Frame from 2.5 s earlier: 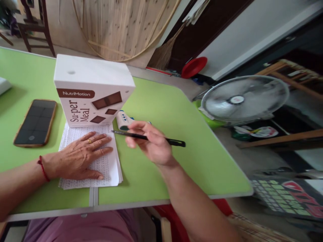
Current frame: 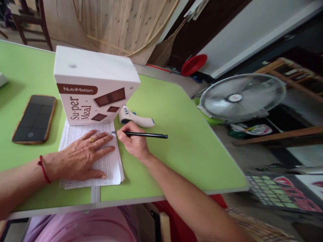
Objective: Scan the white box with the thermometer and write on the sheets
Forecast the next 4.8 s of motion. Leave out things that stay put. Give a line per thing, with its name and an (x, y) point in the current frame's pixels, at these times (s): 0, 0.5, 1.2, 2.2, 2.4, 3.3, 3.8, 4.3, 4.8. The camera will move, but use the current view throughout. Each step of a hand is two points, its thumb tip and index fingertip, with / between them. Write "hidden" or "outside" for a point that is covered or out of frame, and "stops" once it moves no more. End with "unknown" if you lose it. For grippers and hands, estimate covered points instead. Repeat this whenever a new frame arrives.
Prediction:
white NutriMotion Super Meal box: (94, 87) (94, 87) (94, 87) (94, 87) (94, 87) (94, 87) (94, 87) (96, 88) (99, 97)
black pen: (140, 134) (140, 134) (143, 133) (141, 133) (140, 133) (144, 134) (106, 152) (105, 157) (104, 157)
left hand: (106, 177)/(114, 149) (106, 177)/(114, 149) (107, 176)/(115, 149) (107, 176)/(114, 149) (106, 176)/(114, 149) (106, 176)/(114, 149) (79, 126)/(63, 114) (88, 115)/(75, 90) (90, 114)/(88, 104)
right hand: (118, 130)/(122, 135) (118, 130)/(122, 134) (121, 129)/(125, 133) (120, 129)/(124, 134) (120, 129)/(123, 134) (121, 129)/(125, 132) (121, 143)/(113, 146) (111, 157)/(113, 158) (113, 158)/(115, 158)

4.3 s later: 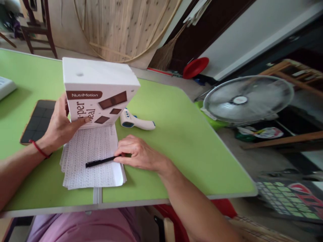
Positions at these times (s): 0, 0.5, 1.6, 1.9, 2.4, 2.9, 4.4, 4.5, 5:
white NutriMotion Super Meal box: (98, 93) (101, 102) (103, 104) (104, 103) (102, 103) (102, 103) hidden (103, 105) (100, 99)
white and blue infrared thermometer: (137, 122) (137, 122) (119, 153) (118, 151) (114, 151) (115, 150) (151, 111) (142, 116) (134, 126)
left hand: (91, 118)/(78, 95) (93, 118)/(91, 108) (97, 123)/(91, 113) stops
right hand: (113, 159)/(115, 160) (115, 160)/(117, 160) (112, 164)/(114, 159) (109, 161)/(109, 155) (106, 163)/(103, 156) (106, 162)/(105, 156) (136, 129)/(139, 120) (137, 125)/(139, 112) (133, 132)/(130, 121)

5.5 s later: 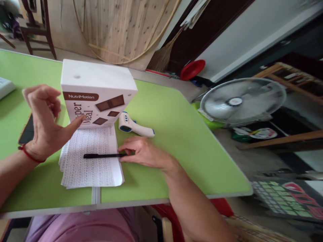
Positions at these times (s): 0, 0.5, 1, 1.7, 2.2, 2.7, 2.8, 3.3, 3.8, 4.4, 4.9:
black pen: (106, 155) (161, 132) (140, 138) (137, 139) (138, 138) (138, 138) (138, 138) (139, 138) stops
left hand: (88, 121)/(69, 108) (107, 170)/(107, 152) stops
right hand: (119, 160)/(119, 157) (130, 135)/(132, 136) (119, 134)/(120, 139) (117, 136)/(119, 140) (118, 135)/(120, 139) (118, 136)/(120, 139) (118, 136)/(121, 139) (119, 135)/(121, 139) stops

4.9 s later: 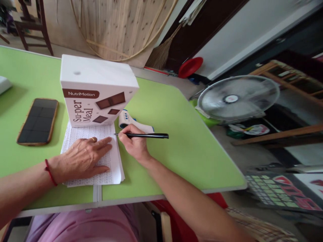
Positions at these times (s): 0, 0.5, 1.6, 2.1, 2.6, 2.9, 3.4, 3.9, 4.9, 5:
white NutriMotion Super Meal box: (97, 92) (97, 92) (97, 92) (97, 93) (101, 99) stops
black pen: (142, 135) (140, 135) (111, 162) (108, 163) stops
white and blue infrared thermometer: (135, 124) (135, 124) (135, 124) (135, 124) (135, 124) (132, 122) (118, 145) (114, 142) stops
right hand: (121, 132)/(122, 137) (120, 133)/(121, 137) (123, 154)/(121, 155) (119, 160)/(121, 162) (131, 134)/(128, 132) (131, 128)/(130, 120) (111, 156)/(115, 152) (105, 152)/(108, 149) stops

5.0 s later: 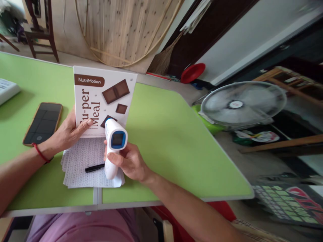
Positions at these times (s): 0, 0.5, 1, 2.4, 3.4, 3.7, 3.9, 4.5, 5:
white NutriMotion Super Meal box: (103, 103) (102, 103) (103, 97) (99, 97) stops
black pen: (99, 167) (99, 167) (99, 167) (160, 134) (139, 140) stops
white and blue infrared thermometer: (115, 145) (118, 143) (133, 130) (138, 129) stops
left hand: (95, 121)/(95, 117) (95, 122)/(90, 115) (92, 122)/(84, 104) (104, 175)/(110, 148) (107, 170)/(112, 152) stops
right hand: (106, 155)/(108, 151) (112, 155)/(114, 151) (135, 137)/(129, 125) (130, 140)/(132, 138) (120, 137)/(121, 142) stops

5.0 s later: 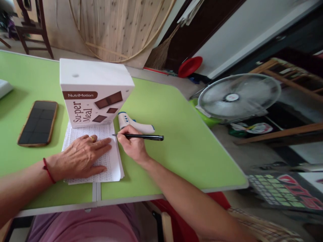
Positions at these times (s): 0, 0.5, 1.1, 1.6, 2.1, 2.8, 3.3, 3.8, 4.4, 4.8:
white NutriMotion Super Meal box: (94, 93) (94, 93) (94, 93) (94, 93) (94, 93) (94, 93) (95, 95) (96, 96) (100, 102) (99, 103)
black pen: (138, 136) (139, 136) (139, 136) (140, 135) (139, 136) (140, 140) (103, 162) stops
left hand: (105, 166)/(109, 150) (105, 166)/(109, 149) (105, 166)/(110, 149) (105, 167)/(110, 149) (105, 167)/(110, 150) (98, 148)/(98, 143) unknown
right hand: (119, 134)/(120, 138) (120, 134)/(121, 138) (121, 134)/(122, 137) (121, 133)/(122, 138) (120, 133)/(121, 137) (124, 139)/(120, 139) (113, 163)/(113, 160) (111, 162)/(114, 161) (126, 138)/(125, 135) (135, 133)/(131, 125)

